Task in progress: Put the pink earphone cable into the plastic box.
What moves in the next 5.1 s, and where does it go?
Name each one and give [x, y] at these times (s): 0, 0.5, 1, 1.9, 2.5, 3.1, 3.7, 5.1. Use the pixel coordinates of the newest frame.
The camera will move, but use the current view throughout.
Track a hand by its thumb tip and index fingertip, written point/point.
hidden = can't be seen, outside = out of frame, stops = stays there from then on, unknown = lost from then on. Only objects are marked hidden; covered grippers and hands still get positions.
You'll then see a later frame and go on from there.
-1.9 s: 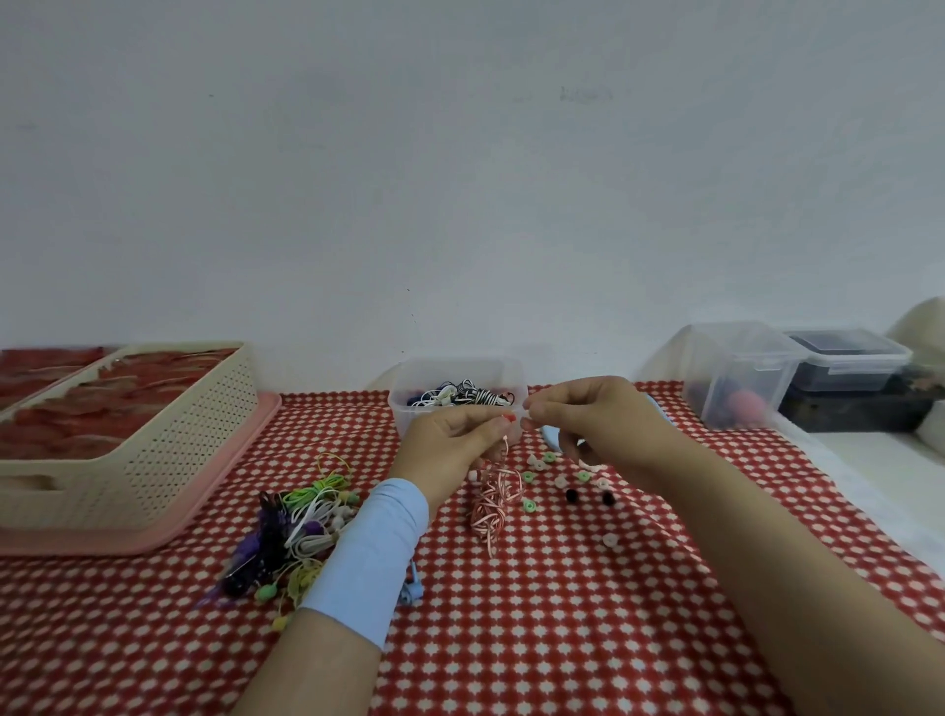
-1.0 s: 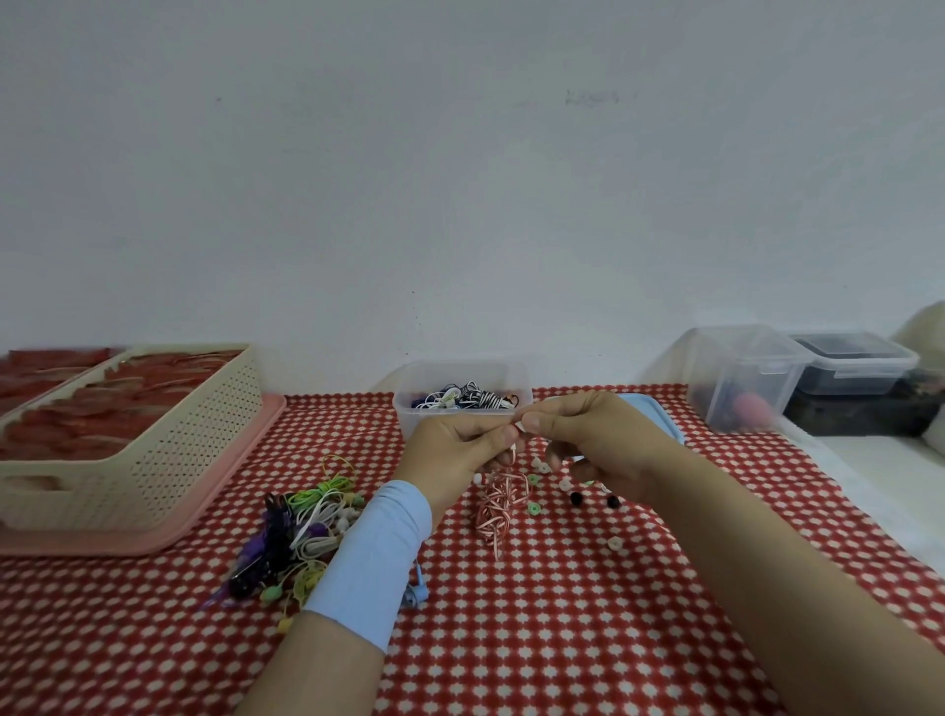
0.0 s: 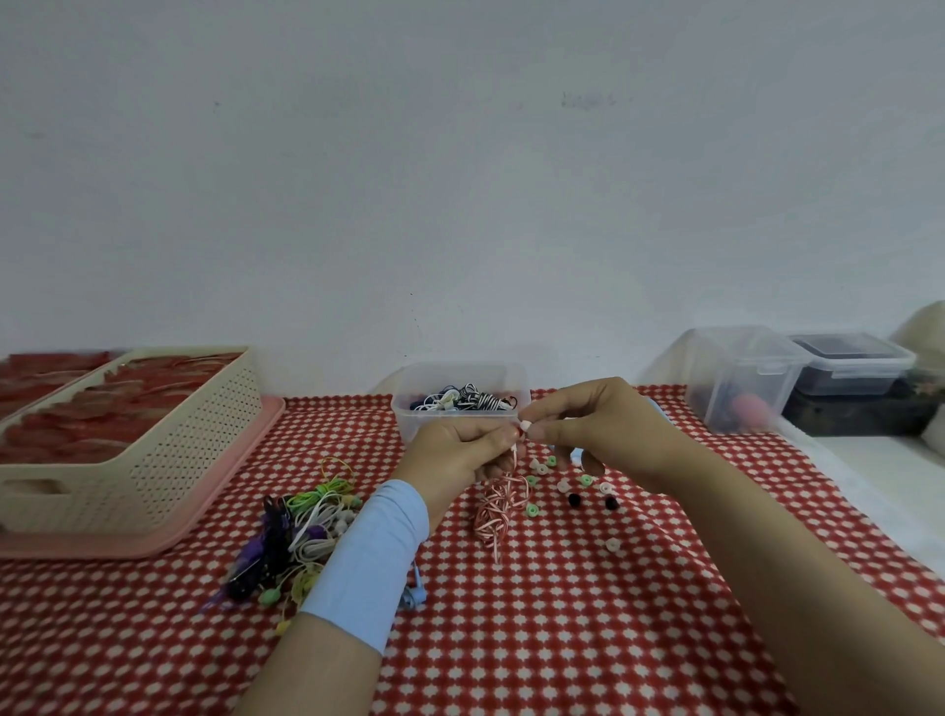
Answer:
left hand: [513, 433]/[524, 433] [516, 439]/[530, 440] [516, 442]/[530, 441] [518, 439]/[533, 436] [507, 437]/[511, 416] [508, 433]/[516, 414] [521, 438]/[535, 419] [503, 417]/[512, 407]
right hand: [531, 433]/[522, 423] [533, 439]/[523, 432] [535, 435]/[522, 436] [529, 430]/[520, 437] [526, 424]/[516, 432] [525, 428]/[515, 432] [534, 434]/[534, 438] [522, 404]/[523, 433]

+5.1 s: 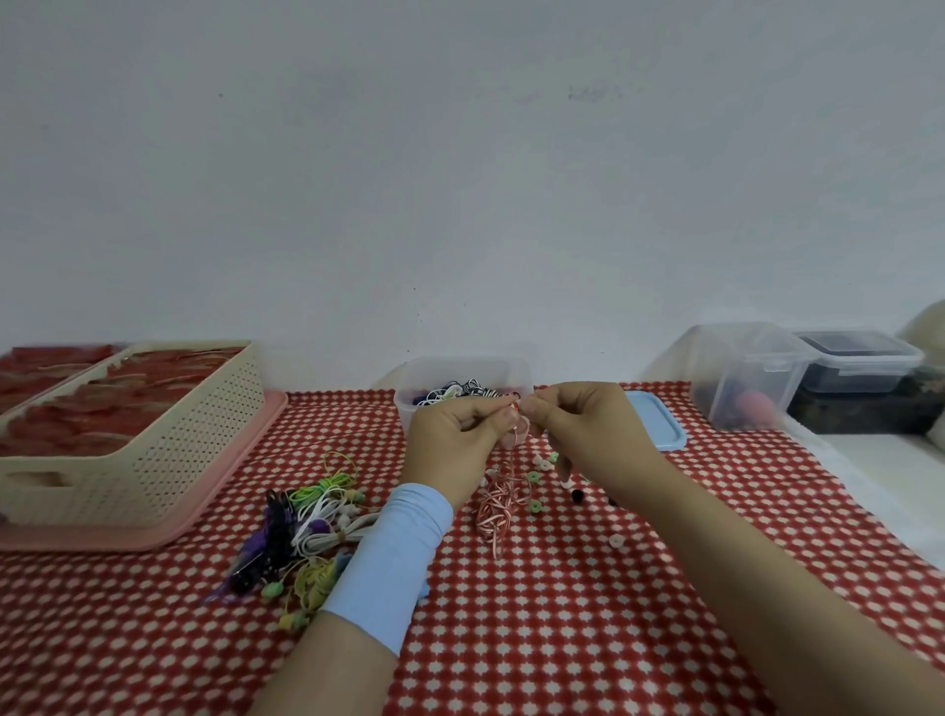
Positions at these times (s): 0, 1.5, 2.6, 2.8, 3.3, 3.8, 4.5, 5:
left hand: [507, 413]/[516, 403] [522, 421]/[535, 415] [523, 436]/[533, 423] [523, 438]/[534, 428] [533, 441]/[549, 431] [516, 421]/[519, 407] [518, 427]/[519, 421] [510, 427]/[514, 421]
right hand: [525, 399]/[526, 429] [540, 416]/[533, 410] [531, 423]/[524, 432] [529, 433]/[524, 443] [533, 436]/[527, 448] [525, 411]/[523, 427] [530, 426]/[522, 419] [524, 419]/[517, 416]

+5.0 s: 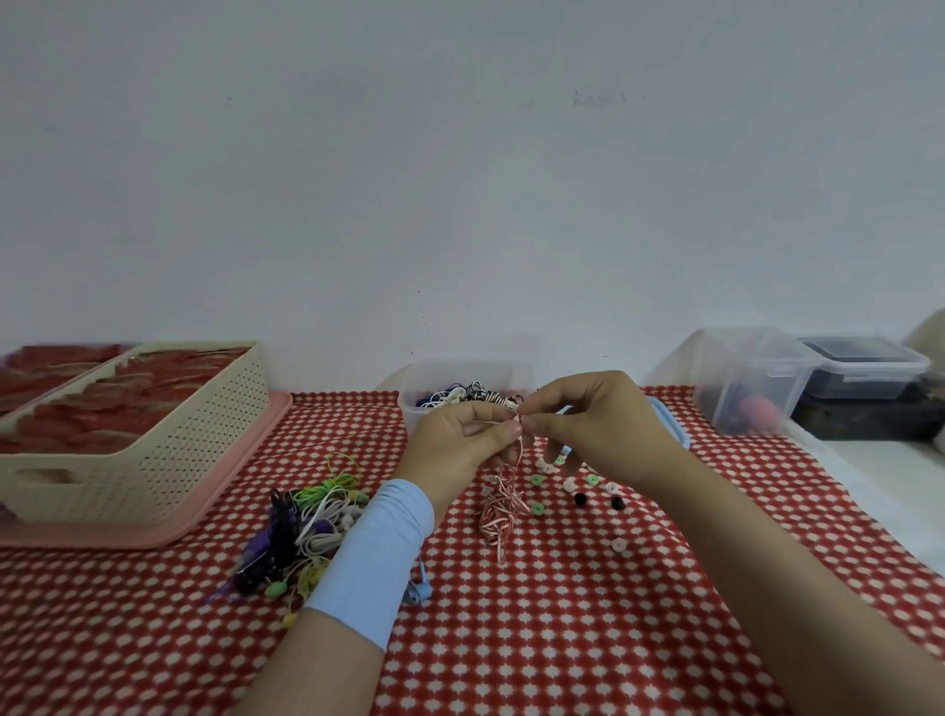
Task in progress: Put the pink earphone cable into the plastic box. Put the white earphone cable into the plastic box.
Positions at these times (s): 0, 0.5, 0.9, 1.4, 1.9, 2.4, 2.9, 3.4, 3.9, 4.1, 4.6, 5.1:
pink earphone cable: [502, 502] [502, 502] [500, 501] [500, 502] [501, 504] [501, 505] [492, 504] [485, 381] [441, 382] [431, 385] stops
white earphone cable: [317, 527] [317, 527] [317, 527] [317, 527] [317, 527] [317, 527] [317, 527] [317, 527] [317, 527] [317, 527] [317, 527] [303, 547]
left hand: [513, 430]/[517, 424] [513, 429]/[514, 416] [512, 425]/[514, 414] [512, 424]/[517, 415] [512, 432]/[521, 417] [511, 434]/[520, 419] [480, 431]/[486, 415] [439, 372]/[439, 361] [422, 383]/[425, 383] [411, 360]/[419, 358] [397, 372]/[413, 366] [340, 518]/[351, 475]
right hand: [527, 421]/[520, 419] [529, 418]/[524, 400] [526, 421]/[520, 399] [535, 408]/[521, 396] [525, 430]/[517, 415] [522, 430]/[517, 416] [475, 518]/[538, 511] [487, 398]/[494, 386] [455, 368]/[441, 352] [447, 360]/[436, 349] [452, 359]/[430, 359] [362, 551]/[362, 507]

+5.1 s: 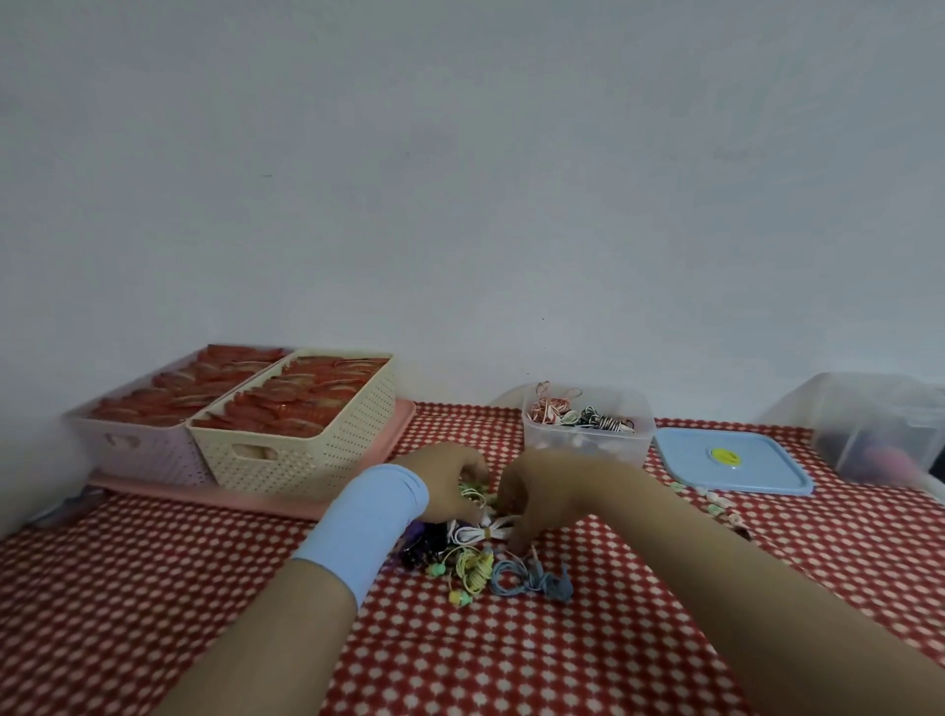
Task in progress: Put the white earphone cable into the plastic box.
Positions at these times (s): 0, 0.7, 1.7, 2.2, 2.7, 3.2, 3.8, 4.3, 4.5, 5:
white earphone cable: [481, 531] [618, 442] [628, 498] [642, 499] [639, 497] [623, 493] [616, 489] [639, 486] [640, 487] [645, 494]
left hand: [485, 515]/[487, 478] [607, 431]/[602, 419] [625, 465]/[637, 475] [640, 482]/[651, 482] [640, 471]/[651, 455] [632, 458]/[637, 453] [628, 450]/[630, 439] [631, 454]/[643, 446] stops
right hand: [505, 546]/[496, 509] [612, 401]/[602, 429] [685, 475]/[672, 474] [662, 491]/[654, 485] [662, 471]/[653, 472] [662, 439]/[651, 444] [652, 440]/[637, 442] [657, 448]/[633, 450] [652, 447]/[628, 446] [653, 448]/[636, 444]

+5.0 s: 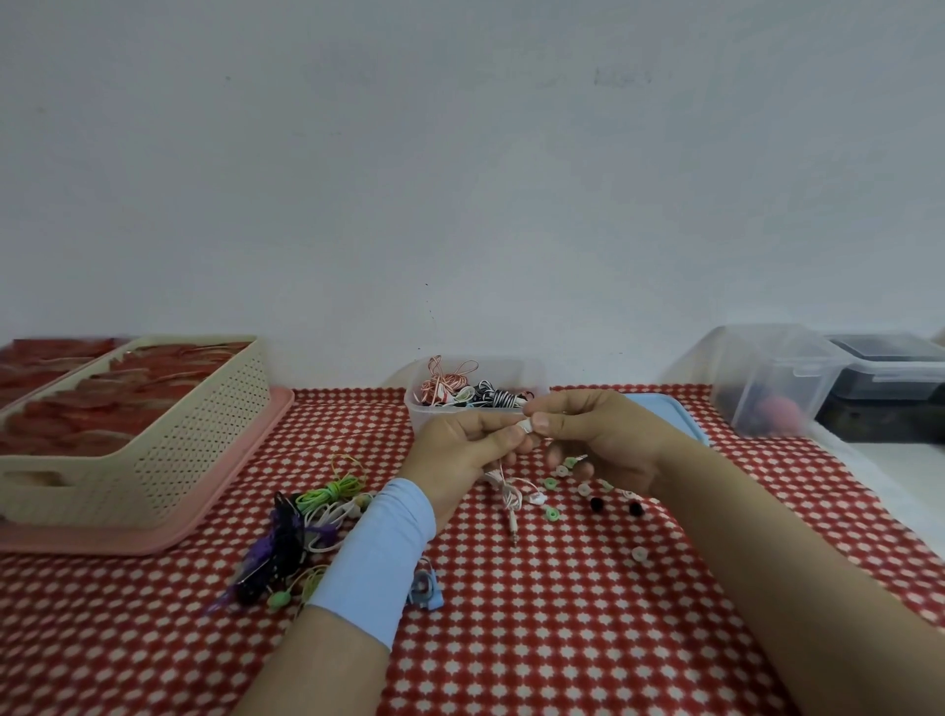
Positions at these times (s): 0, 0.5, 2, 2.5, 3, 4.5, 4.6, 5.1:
white earphone cable: [506, 490] [506, 491] [516, 496] [520, 499] [519, 502] [528, 516] [520, 506] [513, 500]
left hand: [520, 433]/[528, 421] [522, 431]/[525, 418] [522, 427]/[529, 419] [519, 436]/[523, 422] [521, 452]/[522, 437] [560, 491]/[548, 487] [544, 464]/[536, 455] [530, 449]/[523, 441]
right hand: [534, 427]/[519, 423] [527, 423]/[524, 417] [535, 418]/[526, 414] [526, 426]/[522, 420] [533, 441]/[523, 438] [556, 437]/[546, 436] [555, 436]/[548, 430] [540, 429]/[530, 426]

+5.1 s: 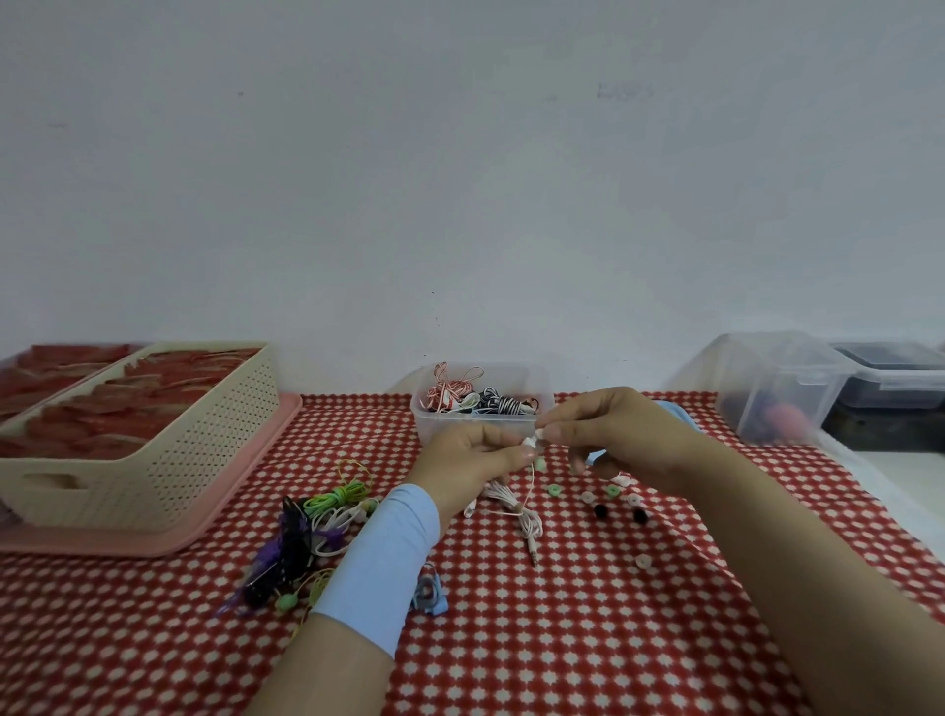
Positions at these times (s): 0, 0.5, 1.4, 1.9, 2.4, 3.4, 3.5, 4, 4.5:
left hand: [534, 455]/[528, 447] [533, 457]/[533, 445] [529, 450]/[533, 438] [531, 457]/[534, 446] [532, 448]/[532, 433] [521, 446]/[521, 429] [523, 445]/[522, 428] [520, 442]/[520, 429] [524, 458]/[525, 445]
right hand: [544, 436]/[534, 433] [542, 444]/[528, 444] [541, 446]/[525, 445] [540, 452]/[526, 450] [543, 434]/[531, 431] [534, 436]/[530, 418] [533, 435]/[530, 431] [535, 430]/[523, 431] [537, 455]/[524, 451]

